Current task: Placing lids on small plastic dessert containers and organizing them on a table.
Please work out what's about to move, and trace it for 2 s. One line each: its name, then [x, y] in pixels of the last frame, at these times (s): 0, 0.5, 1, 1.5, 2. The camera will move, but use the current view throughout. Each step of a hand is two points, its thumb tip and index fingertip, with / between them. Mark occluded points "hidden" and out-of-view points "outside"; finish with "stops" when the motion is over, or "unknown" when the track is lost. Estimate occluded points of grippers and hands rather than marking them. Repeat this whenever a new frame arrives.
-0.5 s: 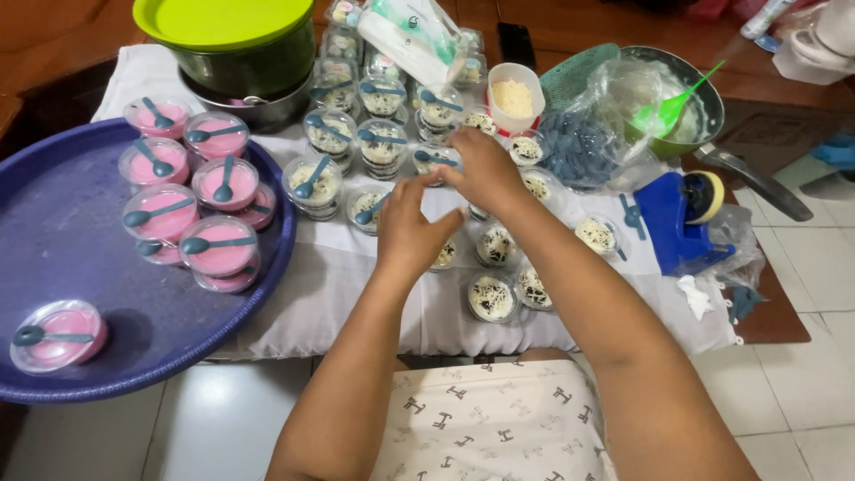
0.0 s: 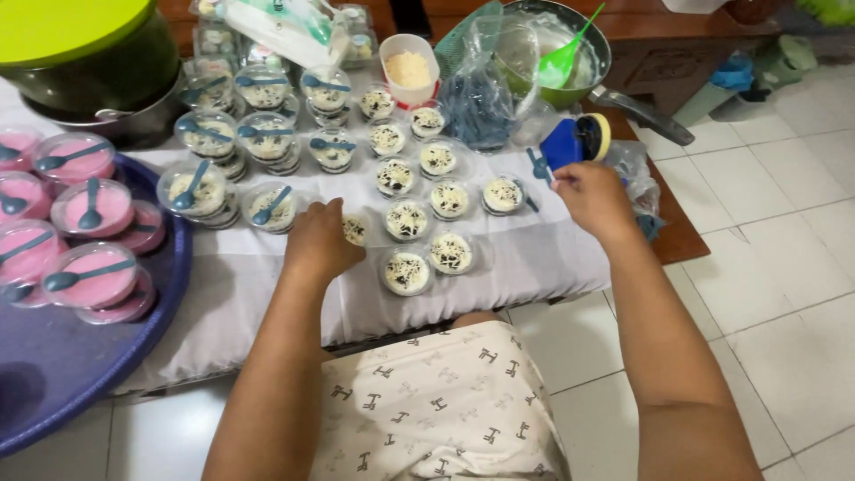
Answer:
cookies-and-cream dessert cup without spoon: [350, 230] [381, 211] [383, 204] [397, 179] [419, 182]
left hand: [364, 257]/[336, 206] [402, 229]/[363, 176] [407, 222]/[363, 170] [420, 196]/[373, 144] [438, 203]/[395, 147]
right hand: [558, 191]/[555, 181] [563, 165]/[562, 190] [537, 217]/[543, 206] [463, 298]/[473, 298] [651, 206]/[644, 200]

